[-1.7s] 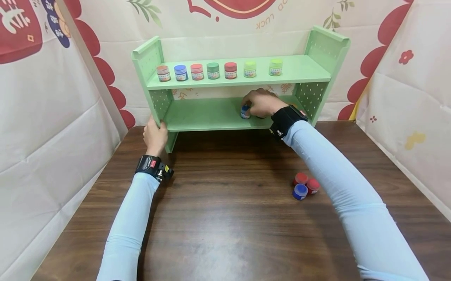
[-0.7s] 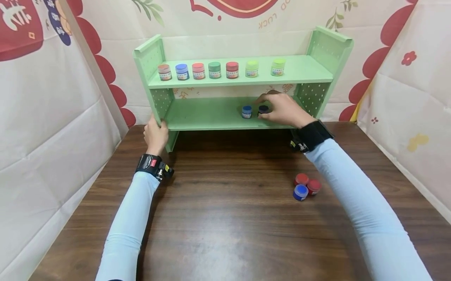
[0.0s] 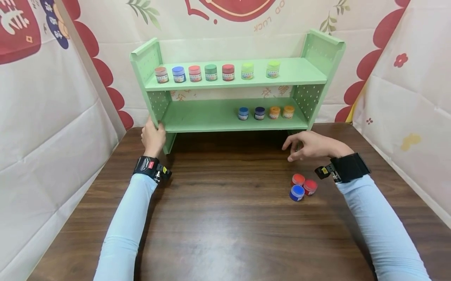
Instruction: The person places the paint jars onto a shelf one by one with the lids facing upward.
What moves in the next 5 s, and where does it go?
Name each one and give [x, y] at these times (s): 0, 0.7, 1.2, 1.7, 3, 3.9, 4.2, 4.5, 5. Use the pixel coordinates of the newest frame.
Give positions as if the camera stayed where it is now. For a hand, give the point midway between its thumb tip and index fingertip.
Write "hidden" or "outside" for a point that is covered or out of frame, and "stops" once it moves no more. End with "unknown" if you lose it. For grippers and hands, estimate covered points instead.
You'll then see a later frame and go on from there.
small paint jar with orange-red lid: [298, 180] [298, 180] [298, 180] [295, 176] [289, 164] [287, 162] [283, 159] [267, 144] [234, 116]
right hand: [292, 154] [302, 170] [303, 173] [302, 170] [295, 164] [293, 161] [289, 157] [273, 141] [240, 116]

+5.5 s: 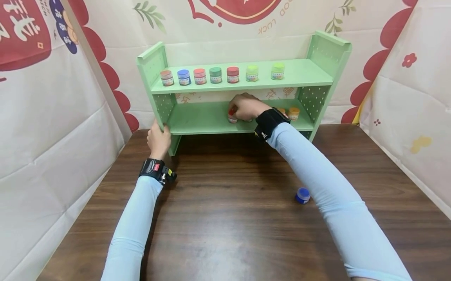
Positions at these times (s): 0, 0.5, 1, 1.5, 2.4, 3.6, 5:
small paint jar with bright blue lid: [302, 195] [302, 195] [302, 195] [302, 195] [302, 195] [303, 195] [287, 173]
right hand: [241, 115] [238, 113] [245, 112] [272, 132] [296, 179] [300, 186] [294, 172]

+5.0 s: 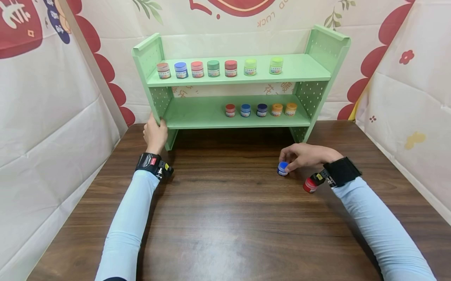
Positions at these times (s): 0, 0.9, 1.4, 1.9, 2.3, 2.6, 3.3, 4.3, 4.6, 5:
small paint jar with bright blue lid: [283, 169] [283, 168] [283, 168] [283, 168] [283, 165] [282, 164] [256, 136] [216, 112] stops
right hand: [290, 168] [290, 168] [290, 169] [289, 168] [289, 164] [289, 162] [262, 134] [220, 112] stops

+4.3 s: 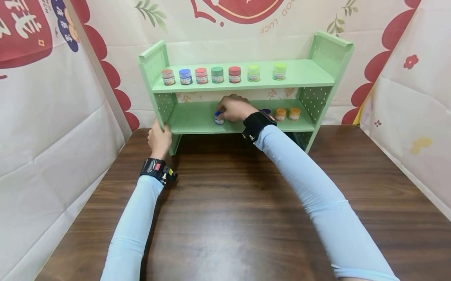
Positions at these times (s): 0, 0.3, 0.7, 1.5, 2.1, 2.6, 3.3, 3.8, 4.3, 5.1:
small paint jar with crimson red lid: [315, 191] [315, 191] [315, 191] [315, 191] [315, 191] [315, 191] [315, 191] [315, 191] [310, 186] [288, 169]
right hand: [224, 117] [224, 115] [225, 116] [227, 112] [259, 132] [282, 154] [302, 165] [313, 176] [313, 179] [295, 164]

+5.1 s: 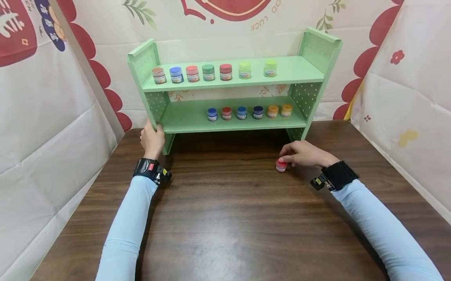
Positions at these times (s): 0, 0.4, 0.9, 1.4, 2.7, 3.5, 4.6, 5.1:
small paint jar with crimson red lid: [281, 165] [281, 165] [281, 165] [281, 165] [280, 163] [273, 156] [208, 122] [199, 118]
right hand: [288, 160] [288, 164] [287, 165] [287, 165] [288, 160] [280, 154] [213, 120] [203, 118]

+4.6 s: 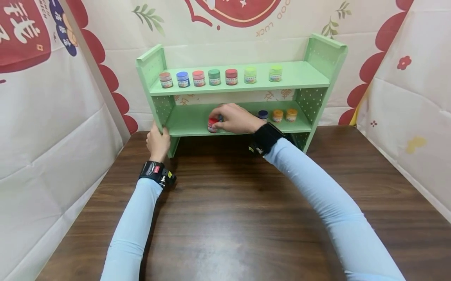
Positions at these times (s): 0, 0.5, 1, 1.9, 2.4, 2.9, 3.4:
small paint jar with crimson red lid: [213, 125] [204, 122] [200, 121] stops
right hand: [218, 124] [208, 121] [205, 121] [204, 113] [224, 132] [256, 163] [261, 163]

